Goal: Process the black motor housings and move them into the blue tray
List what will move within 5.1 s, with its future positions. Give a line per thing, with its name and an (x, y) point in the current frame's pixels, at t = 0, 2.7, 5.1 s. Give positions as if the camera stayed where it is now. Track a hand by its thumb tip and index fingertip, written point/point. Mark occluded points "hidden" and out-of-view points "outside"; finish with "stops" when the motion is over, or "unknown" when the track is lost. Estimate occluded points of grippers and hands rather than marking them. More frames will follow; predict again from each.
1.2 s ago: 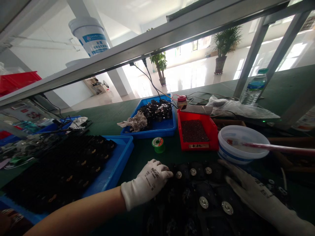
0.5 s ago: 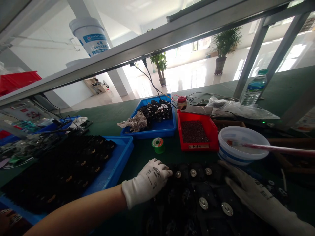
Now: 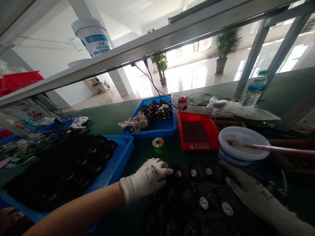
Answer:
left hand: (165, 180)/(173, 173) (151, 179)/(156, 175) (157, 117)/(156, 113)

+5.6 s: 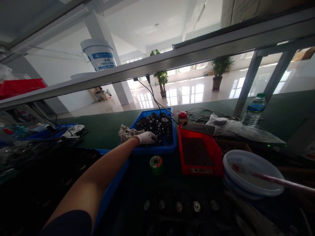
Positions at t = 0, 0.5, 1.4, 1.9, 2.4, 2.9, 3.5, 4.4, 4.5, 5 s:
black motor plate with silver disc: (156, 139) (144, 135) (123, 224) (130, 221) outside outside outside outside stops
left hand: (158, 143)/(157, 141) (149, 142)/(147, 141) outside/(127, 221) (121, 233)/(133, 225) outside outside outside (155, 139)/(154, 136) stops

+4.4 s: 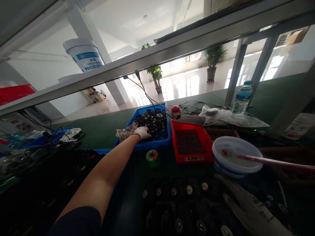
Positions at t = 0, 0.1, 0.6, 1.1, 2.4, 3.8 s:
right hand: (230, 199)/(215, 182) (233, 202)/(215, 185) (237, 206)/(220, 190) (240, 207)/(222, 191) (221, 190)/(212, 173) (224, 191)/(215, 176)

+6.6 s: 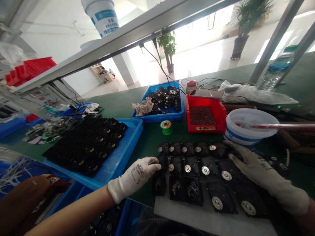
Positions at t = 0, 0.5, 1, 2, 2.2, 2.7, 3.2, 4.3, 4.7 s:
black motor plate with silver disc: hidden hidden hidden hidden hidden hidden (171, 108) (192, 191) (191, 190)
left hand: (154, 168)/(161, 167) (158, 167)/(165, 166) (166, 112)/(166, 110) (169, 107)/(167, 106) (171, 104)/(169, 102) (174, 108)/(173, 106) (173, 111)/(172, 108) (191, 199)/(196, 193) (189, 199)/(195, 195)

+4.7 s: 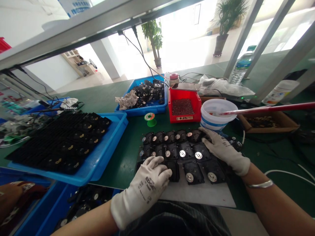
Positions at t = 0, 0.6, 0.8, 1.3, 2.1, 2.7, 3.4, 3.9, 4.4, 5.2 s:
black motor plate with silver disc: hidden hidden hidden hidden (161, 95) (144, 108) (154, 173) (155, 172) (157, 172) hidden
left hand: (167, 178)/(172, 174) (165, 178)/(172, 176) (166, 180)/(173, 176) (171, 177)/(173, 174) (166, 100)/(165, 97) (143, 112)/(140, 105) (150, 176)/(154, 170) (151, 174)/(154, 169) (155, 177)/(156, 170) (149, 103)/(147, 100)
right hand: (202, 138)/(197, 129) (202, 138)/(197, 129) (202, 138)/(197, 129) (202, 138)/(198, 129) (206, 141)/(201, 131) (202, 137)/(198, 129) (201, 138)/(198, 128) (202, 137)/(198, 129) (203, 137)/(199, 129) (208, 148)/(200, 135)

